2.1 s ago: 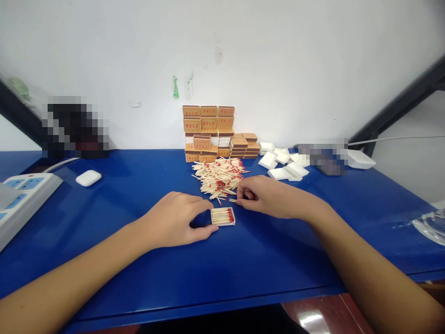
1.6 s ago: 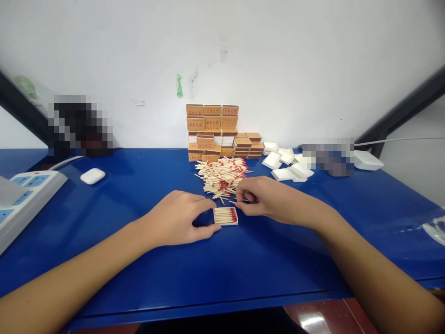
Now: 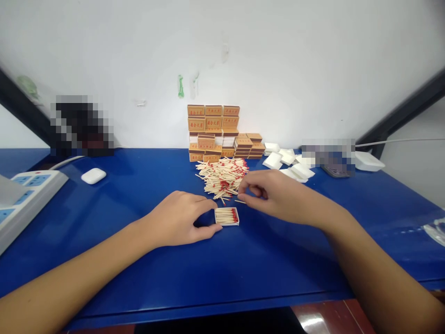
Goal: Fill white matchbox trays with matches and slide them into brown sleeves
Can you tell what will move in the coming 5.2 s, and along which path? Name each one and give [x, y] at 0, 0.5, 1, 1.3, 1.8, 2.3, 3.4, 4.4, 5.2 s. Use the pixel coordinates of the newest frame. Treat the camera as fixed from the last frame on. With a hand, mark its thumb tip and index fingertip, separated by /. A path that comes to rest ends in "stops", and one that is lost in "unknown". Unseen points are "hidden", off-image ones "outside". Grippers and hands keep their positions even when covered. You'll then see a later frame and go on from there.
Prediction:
right hand: [242, 198]/[248, 203] [234, 209]/[237, 213] [226, 194]/[234, 200] [223, 203]/[229, 207] [246, 198]/[249, 203] [236, 194]/[245, 196] [243, 198]/[239, 201] [239, 213]/[231, 216] [233, 202]/[222, 203]

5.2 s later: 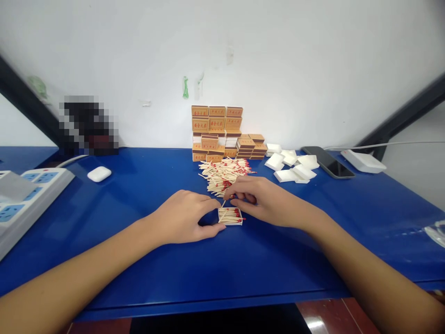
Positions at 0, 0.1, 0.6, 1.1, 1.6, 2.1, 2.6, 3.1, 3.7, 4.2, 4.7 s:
right hand: [236, 201]/[225, 202] [232, 200]/[222, 203] [233, 200]/[232, 205] [228, 212]/[224, 218] [239, 210]/[239, 215] [238, 204]/[237, 209] [239, 199]/[241, 203] [242, 207]/[244, 210] [240, 214]/[245, 216] [230, 214]/[231, 217] [234, 211]/[237, 215]

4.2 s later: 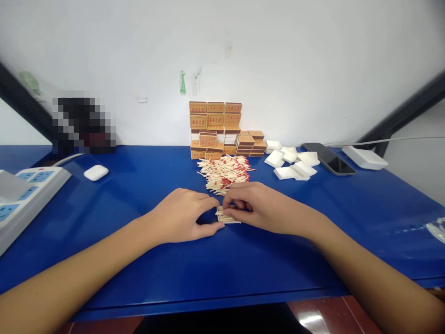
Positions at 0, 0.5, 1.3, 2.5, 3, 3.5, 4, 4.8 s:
right hand: [229, 212]/[230, 216] [233, 209]/[236, 213] [230, 210]/[234, 213] [229, 206]/[229, 210] [244, 218]/[241, 217] [238, 214]/[243, 217] [232, 211]/[233, 214] [237, 197]/[241, 202]

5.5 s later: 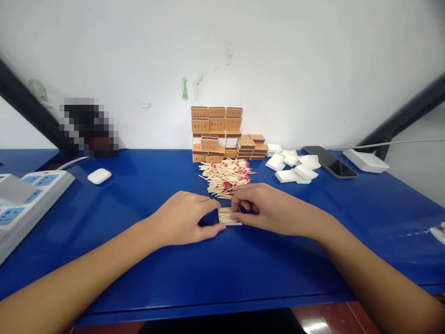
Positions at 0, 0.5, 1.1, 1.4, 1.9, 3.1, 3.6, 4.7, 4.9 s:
white matchbox tray: [229, 217] [229, 215] [230, 215] [230, 216] [229, 216] [229, 214] [229, 201] [273, 153] [273, 152]
left hand: [222, 225]/[216, 215] [222, 223]/[215, 216] [223, 224]/[217, 216] [223, 224]/[215, 217] [223, 224]/[213, 218] [222, 223]/[215, 215] [220, 214]/[219, 188] [251, 144]/[244, 134] [250, 146]/[242, 134]
right hand: [234, 216]/[240, 216] [231, 212]/[239, 216] [234, 195]/[240, 200] [233, 210]/[236, 211] [232, 216]/[238, 218] [239, 224]/[239, 211] [239, 210]/[240, 202] [278, 160]/[282, 155] [279, 159]/[283, 155]

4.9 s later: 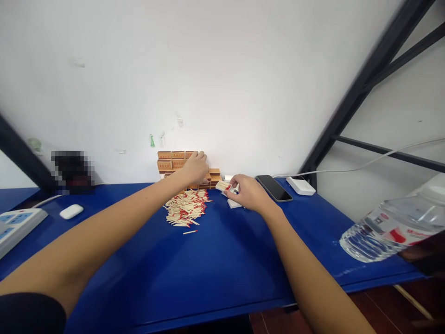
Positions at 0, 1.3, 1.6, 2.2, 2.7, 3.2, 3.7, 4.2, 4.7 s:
white matchbox tray: [223, 186] [187, 212] [189, 212] [190, 217] [187, 219] [184, 231] hidden hidden hidden
brown matchbox sleeve: hidden [171, 215] [172, 216] [173, 216] [176, 219] [176, 226] [140, 196] [152, 182] [155, 184]
left hand: [208, 181]/[203, 171] [171, 224]/[173, 211] [171, 225]/[173, 210] [171, 230]/[174, 209] [174, 229]/[174, 209] [181, 236]/[183, 215] [149, 199]/[142, 195] [158, 180]/[150, 180] [156, 189]/[152, 185]
right hand: [227, 191]/[231, 188] [191, 221]/[198, 212] [192, 223]/[198, 212] [193, 227]/[198, 218] [184, 231]/[188, 216] [173, 251]/[175, 217] [183, 235]/[188, 222] [189, 223]/[196, 222] [191, 221]/[196, 221]

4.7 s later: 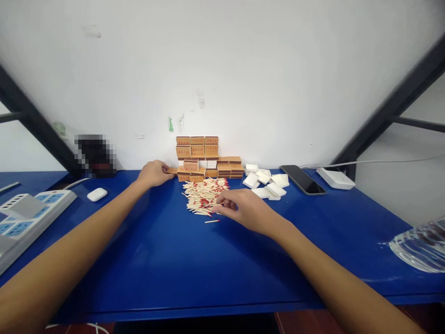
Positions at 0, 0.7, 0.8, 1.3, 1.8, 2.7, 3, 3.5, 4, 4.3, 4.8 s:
white matchbox tray: [261, 193] [261, 193] [261, 193] [254, 194] [198, 235] [201, 228] [201, 227] [202, 235] stops
red-tipped match: [213, 221] [213, 221] [213, 221] [213, 221] [208, 221] [195, 222] [190, 231] stops
small bunch of matches: hidden hidden hidden hidden hidden hidden hidden [202, 215] [208, 218] stops
left hand: [173, 176]/[169, 172] [157, 164]/[156, 171] [153, 165]/[155, 176] [176, 195]/[174, 200] [197, 255]/[197, 222] [195, 237]/[194, 228] [194, 236]/[194, 227] [197, 244]/[195, 232] stops
right hand: [213, 210]/[218, 210] [234, 185]/[237, 190] [248, 177]/[249, 181] [258, 200]/[259, 200] [204, 238]/[207, 238] [212, 225]/[214, 229] [211, 219]/[211, 224] [202, 219]/[205, 217] [210, 218]/[215, 221] [223, 206]/[224, 212] [209, 218]/[213, 219]

